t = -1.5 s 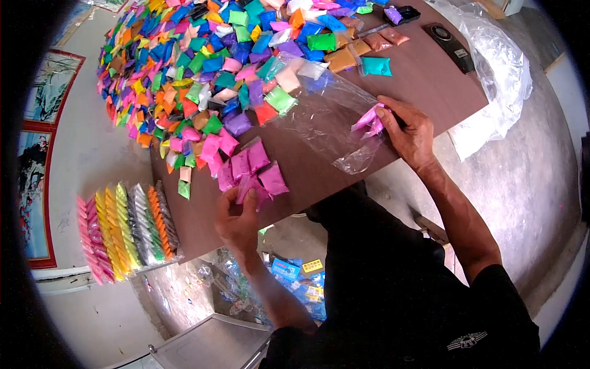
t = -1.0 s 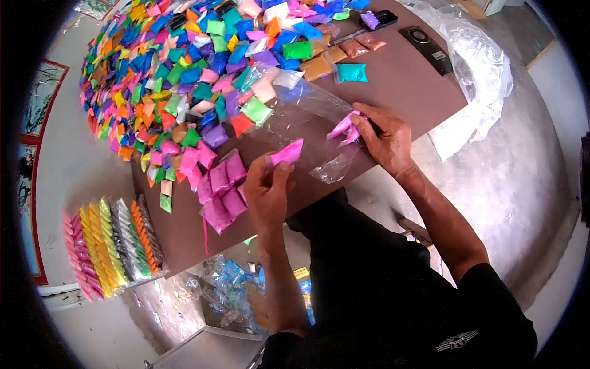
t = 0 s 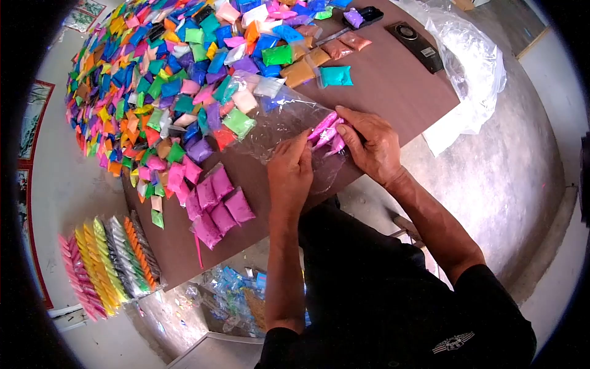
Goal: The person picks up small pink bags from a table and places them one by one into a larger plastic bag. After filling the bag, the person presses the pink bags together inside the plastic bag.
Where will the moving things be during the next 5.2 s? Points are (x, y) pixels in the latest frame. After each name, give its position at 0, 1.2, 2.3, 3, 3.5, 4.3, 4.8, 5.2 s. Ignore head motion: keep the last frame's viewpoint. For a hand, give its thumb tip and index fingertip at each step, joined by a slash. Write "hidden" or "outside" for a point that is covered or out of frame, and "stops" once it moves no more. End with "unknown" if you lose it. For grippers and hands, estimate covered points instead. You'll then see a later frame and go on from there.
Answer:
large clear plastic bag: (293, 131) (287, 137) (286, 136) (292, 129) (278, 139) stops
small pink bag: (322, 125) (321, 131) (321, 129) (321, 128) (312, 143) (314, 142) (318, 137) (315, 136)
small pink bag: (240, 207) (247, 204) (265, 216) (305, 123) (305, 135) (308, 133) (313, 129) (310, 129)
left hand: (307, 147)/(309, 132) (254, 211)/(245, 204) (262, 216)/(249, 206) (304, 133)/(296, 125) (295, 152)/(292, 142) (299, 159)/(293, 138) (308, 154)/(303, 137) (290, 164)/(280, 148)
right hand: (340, 129)/(342, 111) (341, 129)/(336, 113) (341, 128)/(338, 113) (340, 129)/(336, 113) (329, 143)/(323, 124) (326, 127)/(322, 114) stops

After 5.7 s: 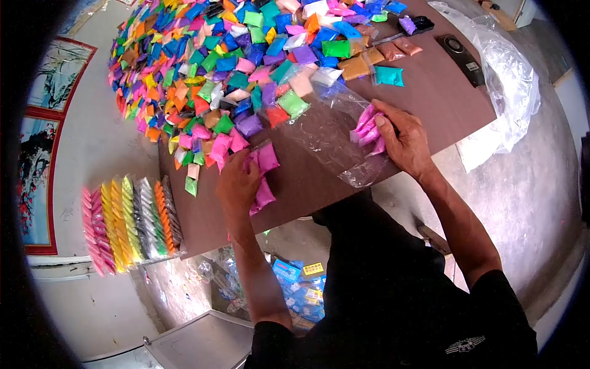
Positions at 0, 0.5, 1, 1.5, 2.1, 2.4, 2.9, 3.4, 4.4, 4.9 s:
large clear plastic bag: (334, 129) (339, 126) (339, 123) (342, 124) (328, 146) (323, 146) (324, 153) stops
small pink bag: (369, 127) (369, 127) (368, 126) (368, 129) (369, 158) stops
small pink bag: (365, 118) (366, 119) (364, 118) (365, 121) (365, 149) stops
small pink bag: (251, 162) (265, 154) (348, 110) (360, 111) (361, 140) (358, 140) stops
small pink bag: (266, 157) (266, 157) (266, 157) (266, 157) (266, 157) (266, 157) (266, 157) (263, 164) (348, 132) (347, 133)
left hand: (250, 163)/(245, 152) (273, 163)/(260, 150) (345, 115)/(332, 112) (347, 127)/(349, 110) (353, 156)/(352, 143) (351, 156)/(350, 141) (257, 164)/(250, 153) (262, 170)/(253, 156) (340, 146)/(340, 136) (324, 161)/(321, 146)
right hand: (379, 119)/(378, 104) (381, 120)/(378, 103) (380, 120)/(379, 104) (378, 122)/(374, 103) (376, 144)/(370, 124) (374, 141)/(368, 124) stops

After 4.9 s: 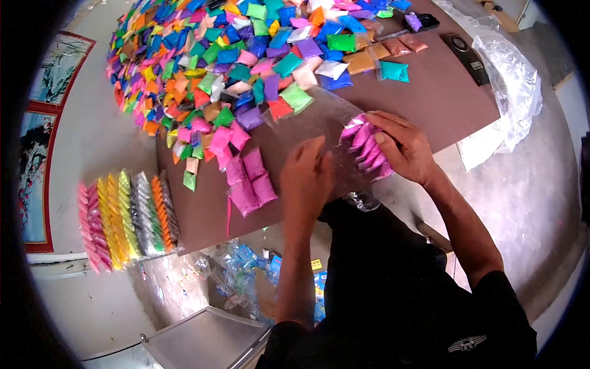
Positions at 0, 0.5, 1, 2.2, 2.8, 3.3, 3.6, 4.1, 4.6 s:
small pink bag: (371, 153) (371, 153) (371, 153) (366, 140) (364, 144) (365, 143) (366, 143) (366, 143) (371, 138)
small pink bag: (367, 145) (366, 145) (366, 145) (359, 133) (357, 138) (358, 138) (358, 138) (358, 137) (362, 132)
small pink bag: (361, 136) (361, 137) (361, 136) (351, 125) (349, 130) (350, 130) (349, 130) (350, 129) (354, 125)
small pink bag: (243, 197) (245, 202) (318, 134) (334, 111) (336, 114) (334, 116) (335, 115) stops
small pink bag: (235, 171) (235, 171) (235, 171) (235, 171) (235, 171) (235, 169) (222, 168) (302, 128) (326, 111)
left hand: (329, 155)/(326, 139) (240, 198)/(229, 190) (308, 142)/(302, 140) (327, 129)/(326, 123) (328, 131)/(331, 123) (241, 167)/(227, 164) (225, 175)/(218, 164) (300, 134)/(292, 125) (323, 122)/(318, 114)
right hand: (379, 136)/(371, 118) (378, 136)/(372, 118) (379, 137)/(373, 118) (367, 115)/(354, 96) (355, 117)/(343, 99) (355, 116)/(344, 101) (356, 115)/(346, 101) (355, 114)/(346, 101) (356, 103)/(344, 93)

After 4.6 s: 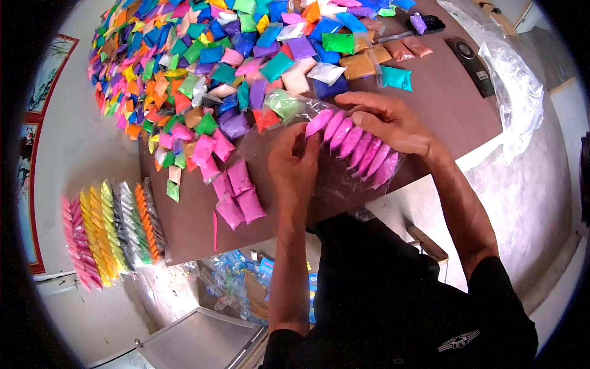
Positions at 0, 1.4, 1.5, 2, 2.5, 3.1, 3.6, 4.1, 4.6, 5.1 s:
small pink bag: (230, 212) (224, 215) (220, 210) (303, 123) (316, 111) stops
small pink bag: (251, 206) (251, 206) (251, 206) (251, 206) (251, 206) (255, 214) (259, 220) (274, 140) (300, 110) (302, 110)
left hand: (316, 135)/(310, 126) (219, 214)/(214, 208) (211, 214)/(210, 210) (294, 134)/(287, 132) (305, 129)/(303, 121) (266, 178)/(257, 170) (258, 214)/(245, 206) (270, 151)/(263, 144) (294, 125)/(291, 117) (294, 132)/(290, 121)

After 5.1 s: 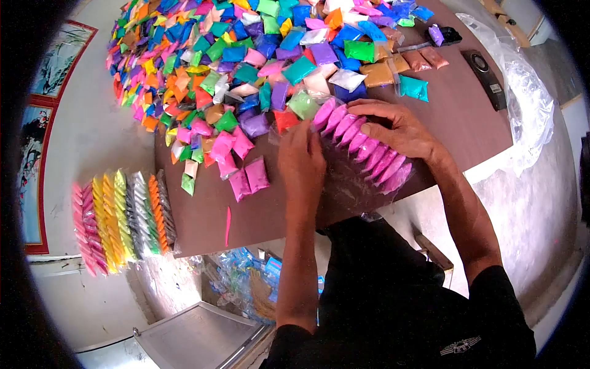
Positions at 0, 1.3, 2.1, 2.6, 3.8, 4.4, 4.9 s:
small pink bag: (374, 157) (376, 156) (374, 161) (373, 169) stops
small pink bag: (366, 149) (367, 148) (365, 154) (363, 163) stops
small pink bag: (358, 140) (358, 140) (356, 146) (354, 155) stops
small pink bag: (350, 132) (351, 133) (349, 137) (344, 149) stops
small pink bag: (343, 125) (343, 126) (341, 130) (336, 143) stops
small pink bag: (335, 119) (334, 120) (332, 124) (326, 137) stops
small pink bag: (324, 113) (322, 115) (322, 119) (315, 131) stops
small pink bag: (257, 174) (281, 150) (311, 117) (307, 125) stops
small pink bag: (240, 184) (240, 184) (240, 184) (240, 184) (257, 170) (280, 160) (280, 148)
left hand: (313, 134)/(311, 124) (274, 163)/(266, 160) (305, 134)/(304, 125) (298, 146)/(296, 135) (261, 182)/(244, 156) (282, 154)/(281, 149) (270, 152)/(265, 146)
right hand: (364, 129)/(351, 112) (364, 130)/(351, 114) (363, 135)/(349, 116) (338, 133)/(323, 107) (338, 130)/(325, 114) stops

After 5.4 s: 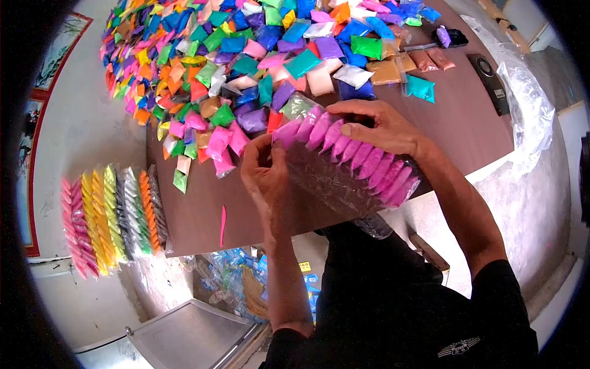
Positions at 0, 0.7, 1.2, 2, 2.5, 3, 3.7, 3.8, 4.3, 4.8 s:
large clear plastic bag: (345, 164) (347, 164) (345, 166) (303, 175) (302, 172) (301, 177) (311, 173) (322, 167) (326, 168) (327, 170)
small pink bag: (388, 176) (389, 178) (381, 179) (301, 202) (301, 203) (292, 208) (294, 212) (291, 205) stops
small pink bag: (380, 170) (380, 171) (372, 174) (304, 192) (304, 193) (297, 199) (301, 205) (297, 199) (305, 195) (304, 198)
small pink bag: (370, 163) (370, 164) (363, 166) (307, 181) (308, 182) (301, 190) (307, 195) (305, 193) (315, 186) (313, 189)
small pink bag: (360, 156) (361, 156) (354, 158) (311, 170) (312, 169) (308, 177) (317, 186) (315, 185) (327, 180) (326, 184)
small pink bag: (349, 149) (350, 150) (345, 150) (315, 160) (315, 160) (314, 169) (325, 180) (325, 181) (336, 175) (335, 178)
small pink bag: (339, 143) (340, 144) (337, 142) (318, 152) (318, 152) (319, 160) (333, 172) (335, 176) (346, 170) (345, 172)
small pink bag: (331, 136) (332, 135) (329, 134) (322, 141) (320, 141) (324, 150) (340, 164) (343, 169) (356, 162) (355, 164)
small pink bag: (319, 130) (320, 130) (319, 128) (323, 129) (322, 128) (327, 138) (347, 153) (352, 161) (364, 151) (363, 153)
small pink bag: (309, 125) (311, 121) (310, 120) (326, 118) (325, 118) (332, 126) (355, 141) (362, 151) (373, 143) (372, 144)
small pink bag: (287, 135) (301, 116) (303, 112) (329, 108) (327, 107) (336, 115) (361, 130) (375, 134) (382, 133) (382, 134)
left hand: (277, 140)/(273, 136) (293, 134)/(287, 124) (296, 174)/(280, 162) (253, 224)/(249, 211) (323, 229)/(273, 204) (302, 230)/(270, 200) (304, 230)/(270, 202) (304, 225)/(274, 195) (309, 226)/(276, 194) (308, 220)/(273, 192)
right hand: (341, 130)/(329, 111) (343, 132)/(332, 111) (340, 132)/(333, 110) (361, 172)/(360, 154) (350, 95)/(348, 77) (364, 129)/(361, 114) (380, 126)/(378, 117) (393, 129)/(392, 119) (401, 132)/(400, 123) (399, 135)/(399, 125)

